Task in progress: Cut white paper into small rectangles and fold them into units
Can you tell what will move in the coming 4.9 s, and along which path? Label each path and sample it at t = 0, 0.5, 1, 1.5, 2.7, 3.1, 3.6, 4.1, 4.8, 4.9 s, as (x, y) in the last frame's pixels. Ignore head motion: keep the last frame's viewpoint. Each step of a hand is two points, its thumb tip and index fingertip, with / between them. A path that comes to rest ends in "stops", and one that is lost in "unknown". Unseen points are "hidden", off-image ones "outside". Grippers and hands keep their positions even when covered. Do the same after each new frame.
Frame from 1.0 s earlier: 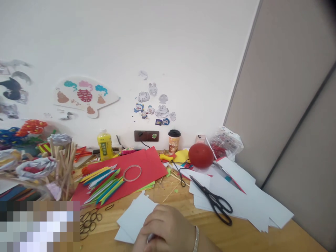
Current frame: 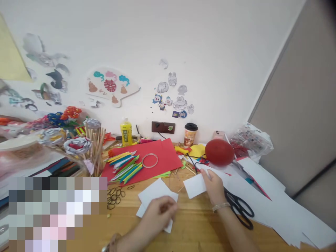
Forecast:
white paper sheets with a center crease: (156, 194) (156, 206) (162, 202) (162, 202) (173, 177) (158, 192) (169, 183) (166, 189) stops
stack of white paper squares: (143, 211) hidden hidden hidden (156, 199) (148, 194) stops
left hand: (178, 201)/(176, 208) (150, 191)/(150, 187) (161, 184)/(161, 179) (160, 192)/(160, 169) (146, 182)/(151, 180) (149, 179)/(153, 178) (162, 182)/(160, 173) (167, 190)/(164, 179) (166, 192)/(169, 187) (166, 192)/(169, 188)
right hand: (200, 171)/(202, 182) (162, 235)/(163, 203) (171, 207)/(165, 201) (168, 202)/(163, 195) (182, 190)/(175, 180) (165, 205)/(163, 193) (175, 186)/(176, 184) (172, 192)/(174, 192) (174, 190)/(175, 196) (174, 191)/(175, 197)

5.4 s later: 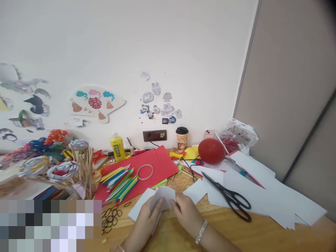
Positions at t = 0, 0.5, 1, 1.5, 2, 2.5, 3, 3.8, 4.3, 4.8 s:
white paper sheets with a center crease: (163, 199) (158, 207) (166, 231) (172, 215) (173, 215) (172, 195) (170, 198) (168, 197) (167, 194) (170, 194)
right hand: (173, 200)/(172, 206) (160, 227)/(158, 213) (165, 207)/(164, 210) (173, 193)/(175, 203) (174, 193)/(176, 203) (179, 185)/(179, 192) (179, 188)/(177, 194) (166, 202)/(167, 216) (180, 187)/(186, 202) (194, 179)/(200, 193)

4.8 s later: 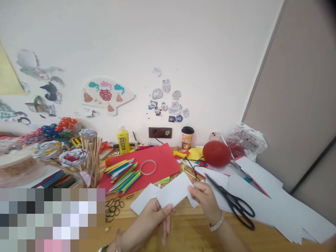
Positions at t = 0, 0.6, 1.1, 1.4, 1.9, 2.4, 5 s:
white paper sheets with a center crease: (174, 191) (181, 181) (157, 191) (167, 199) (172, 202) (175, 209) (179, 172)
left hand: (172, 200)/(167, 230) (163, 189)/(162, 197) (160, 189)/(166, 187) (175, 209)/(172, 190) (170, 206)/(176, 196) (174, 200)/(173, 204) (174, 167)/(174, 169)
right hand: (200, 180)/(205, 194) (197, 177)/(197, 189) (165, 212)/(162, 193) (174, 209)/(171, 190) (181, 205)/(175, 185) (186, 195)/(181, 179) unknown

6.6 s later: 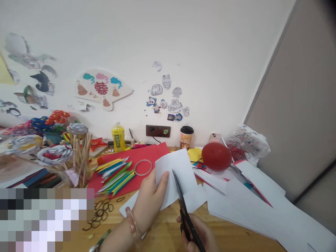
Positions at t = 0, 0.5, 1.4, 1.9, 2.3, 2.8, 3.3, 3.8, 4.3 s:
black scissors: (184, 211) (184, 210) (186, 211) (187, 212) (187, 213) (190, 214) (192, 217) (196, 235) (205, 228)
white paper sheets with a center crease: (174, 176) (173, 176) (172, 176) (175, 180) (176, 182) (179, 190) (178, 192) (176, 205) hidden
left hand: (168, 171)/(169, 173) (168, 170)/(167, 174) (168, 171)/(163, 165) (171, 175)/(166, 171) (172, 177)/(168, 173) (177, 182)/(174, 180) (178, 183)/(175, 180) (178, 197)/(175, 191) unknown
right hand: (189, 251)/(176, 224) (187, 248)/(178, 224) (188, 244)/(178, 225) (189, 242)/(177, 224) (186, 244)/(179, 227) (192, 242)/(178, 226) (187, 239)/(181, 227) (187, 231)/(180, 236) (196, 222)/(197, 221)

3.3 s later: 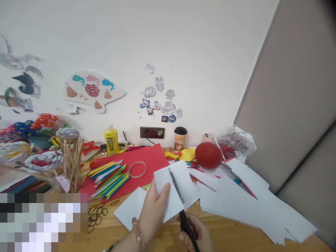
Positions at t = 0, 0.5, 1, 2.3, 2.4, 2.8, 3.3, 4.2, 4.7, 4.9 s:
black scissors: (183, 213) (186, 226) (195, 221) (236, 211) stops
bunch of small white paper rectangles: (190, 199) (190, 199) (190, 199) (190, 199) (190, 199) (190, 199) (186, 199) (147, 243) (158, 224) (158, 228)
white paper sheets with a center crease: (171, 192) (170, 210) hidden (143, 219) (147, 221) (151, 242) (151, 229) outside (156, 228) (157, 233)
left hand: (171, 183)/(169, 181) (172, 197)/(169, 191) unknown
right hand: (180, 235)/(175, 224) (180, 228)/(174, 233) (188, 219)/(190, 218) (172, 196)/(168, 194) (168, 199)/(165, 197) (156, 209)/(149, 202) (196, 193)/(196, 189) (158, 224)/(151, 199) (169, 205)/(162, 195) (169, 207)/(163, 205)

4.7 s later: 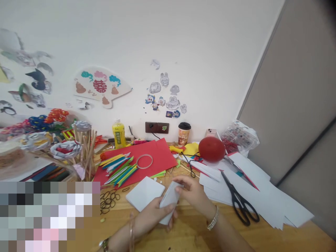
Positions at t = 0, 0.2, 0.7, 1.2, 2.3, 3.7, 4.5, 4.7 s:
bunch of small white paper rectangles: (170, 202) (170, 205) (195, 191) (202, 186) stops
white paper sheets with a center crease: (169, 204) (169, 207) (195, 191) (202, 186) stops
stack of white paper squares: (144, 194) (144, 194) (151, 196) (158, 193) (165, 201) (166, 215) stops
left hand: (175, 201)/(177, 214) (176, 204)/(174, 213) (148, 191)/(141, 185) (149, 193)/(154, 176) (163, 190)/(166, 185) (171, 213)/(176, 209) (172, 214)/(178, 215) (176, 213)/(176, 204)
right hand: (176, 191)/(169, 182) (176, 192)/(170, 191) (202, 180)/(197, 178) (164, 193)/(163, 182) (172, 195)/(166, 187) (171, 189)/(169, 191) (169, 206)/(163, 187) (172, 188)/(167, 188)

